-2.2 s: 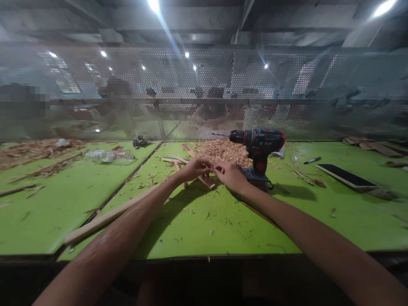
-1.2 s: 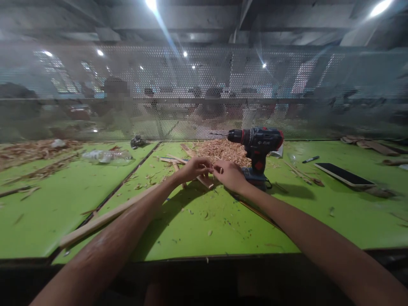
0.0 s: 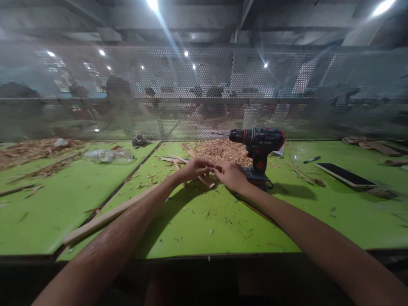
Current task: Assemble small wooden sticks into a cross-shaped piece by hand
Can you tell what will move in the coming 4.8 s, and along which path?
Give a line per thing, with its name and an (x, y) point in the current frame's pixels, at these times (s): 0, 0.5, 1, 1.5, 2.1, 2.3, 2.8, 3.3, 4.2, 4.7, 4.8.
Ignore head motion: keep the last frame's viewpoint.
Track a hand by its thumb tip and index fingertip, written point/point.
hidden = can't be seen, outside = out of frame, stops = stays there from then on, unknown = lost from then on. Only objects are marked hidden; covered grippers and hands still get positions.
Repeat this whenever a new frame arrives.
left hand: (214, 171)/(216, 172) (217, 172)/(214, 172) (217, 172)/(214, 172) (217, 173)/(211, 172) (214, 172)/(211, 171) (214, 172)/(211, 172) (216, 173)/(212, 172) (216, 169)/(212, 168) (218, 164)/(212, 166) (209, 157)/(206, 165) (209, 157)/(206, 166)

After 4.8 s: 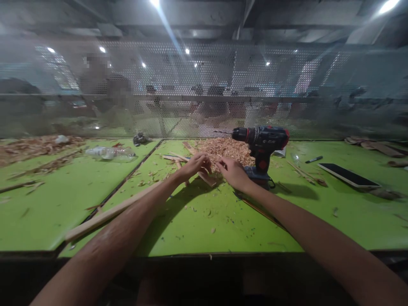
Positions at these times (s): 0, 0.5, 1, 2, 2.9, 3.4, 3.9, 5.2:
left hand: (211, 156)/(208, 164) (214, 162)/(211, 168) (217, 160)/(211, 167) (224, 159)/(215, 166) (224, 163)/(216, 167) (223, 166)/(215, 168) (221, 167)/(215, 169) (220, 168)/(216, 170)

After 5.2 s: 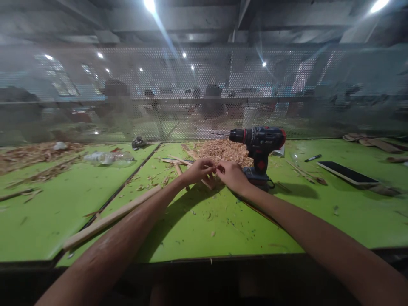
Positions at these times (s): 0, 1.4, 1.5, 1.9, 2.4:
left hand: (219, 169)/(215, 171) (218, 169)/(216, 172) (219, 169)/(216, 172) (216, 165)/(211, 166) (206, 168)/(205, 166)

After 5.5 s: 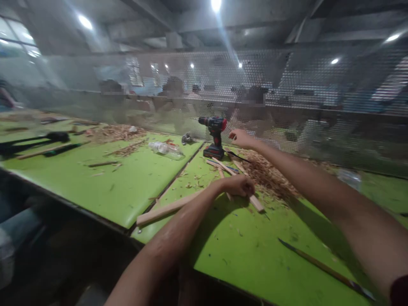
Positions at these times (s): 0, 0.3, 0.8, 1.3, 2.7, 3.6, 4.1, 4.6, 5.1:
short flat wooden stick: (254, 201) (258, 196) (259, 177) (256, 178) (256, 186) (247, 206) (260, 211) stops
thin yellow-handled carving knife: (324, 269) (324, 269) (331, 212) (279, 186) (276, 194) (268, 202) (283, 212) stops
left hand: (240, 193)/(252, 196) (247, 190)/(254, 195) (260, 179)/(260, 178) (262, 179)/(260, 179) (261, 188)/(261, 181) (252, 202)/(250, 195) (268, 213)/(263, 201) stops
right hand: (237, 144)/(235, 143) (296, 234)/(295, 235) (318, 212)/(321, 216) (280, 188)/(274, 185) (277, 195)/(266, 189) (273, 199)/(262, 194) (306, 178)/(284, 194) (315, 176)/(281, 189) (309, 177)/(281, 183)

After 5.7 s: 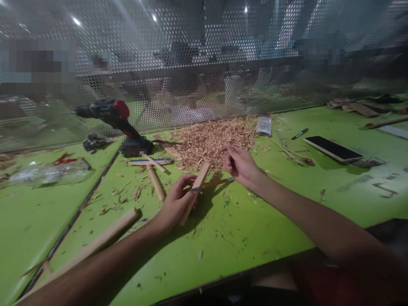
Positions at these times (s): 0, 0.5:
right hand: (221, 141)/(223, 150) (219, 152)/(224, 150)

